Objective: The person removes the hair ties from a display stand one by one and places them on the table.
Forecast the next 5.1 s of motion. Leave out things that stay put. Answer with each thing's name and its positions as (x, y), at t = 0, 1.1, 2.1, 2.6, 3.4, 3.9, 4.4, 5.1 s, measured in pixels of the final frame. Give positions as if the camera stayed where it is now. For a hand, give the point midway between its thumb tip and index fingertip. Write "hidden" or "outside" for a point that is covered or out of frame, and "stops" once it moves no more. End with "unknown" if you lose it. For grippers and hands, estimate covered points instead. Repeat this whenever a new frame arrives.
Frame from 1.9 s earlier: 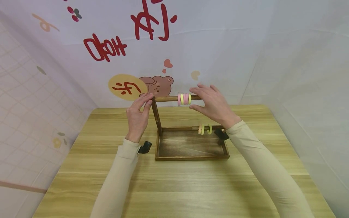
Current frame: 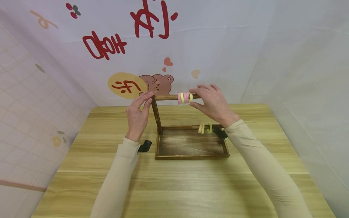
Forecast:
yellow hair tie: (191, 97) (197, 96) (202, 95) (205, 94) (210, 94) (213, 94) (218, 94) (222, 95)
right hand: (191, 98) (196, 97) (202, 95) unknown

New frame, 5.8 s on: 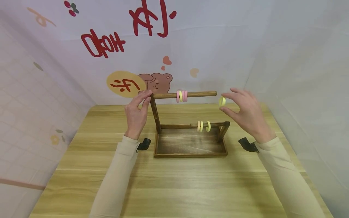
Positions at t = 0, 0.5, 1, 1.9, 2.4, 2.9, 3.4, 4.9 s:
yellow hair tie: (222, 102) (218, 113) (212, 128) (203, 158) (200, 165) (195, 172) (191, 173) (188, 177)
right hand: (223, 102) (219, 114) (213, 128) (203, 159) (200, 166) (193, 173) (189, 175) (189, 177)

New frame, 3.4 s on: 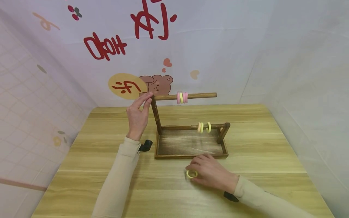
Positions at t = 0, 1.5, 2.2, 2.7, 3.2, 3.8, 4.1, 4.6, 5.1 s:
right hand: (190, 176) (189, 178) (191, 160) (193, 143) (192, 127) (195, 108) (194, 101) (190, 96) (187, 96)

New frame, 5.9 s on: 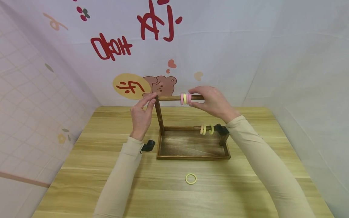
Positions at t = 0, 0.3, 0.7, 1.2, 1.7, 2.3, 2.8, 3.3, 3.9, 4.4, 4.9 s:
pink hair tie: (190, 99) (190, 99) (190, 99) (190, 99) (193, 97) (198, 96) (204, 95) (208, 95) (213, 96) (219, 95) (225, 95)
right hand: (190, 99) (189, 99) (189, 99) (188, 100) (192, 98) (197, 97) (202, 97) (207, 96) (212, 96) (217, 96) (224, 95)

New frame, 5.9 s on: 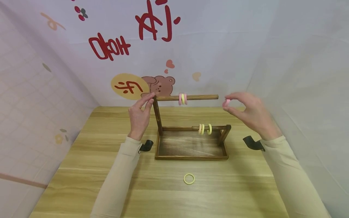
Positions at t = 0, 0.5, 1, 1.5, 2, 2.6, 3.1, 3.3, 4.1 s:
pink hair tie: (226, 104) (223, 115) (217, 131) (212, 145) (206, 158) (202, 166) (200, 173) (199, 175) (199, 179)
right hand: (227, 104) (224, 117) (217, 133) (211, 147) (205, 160) (203, 168) (199, 173) (198, 175) (198, 180)

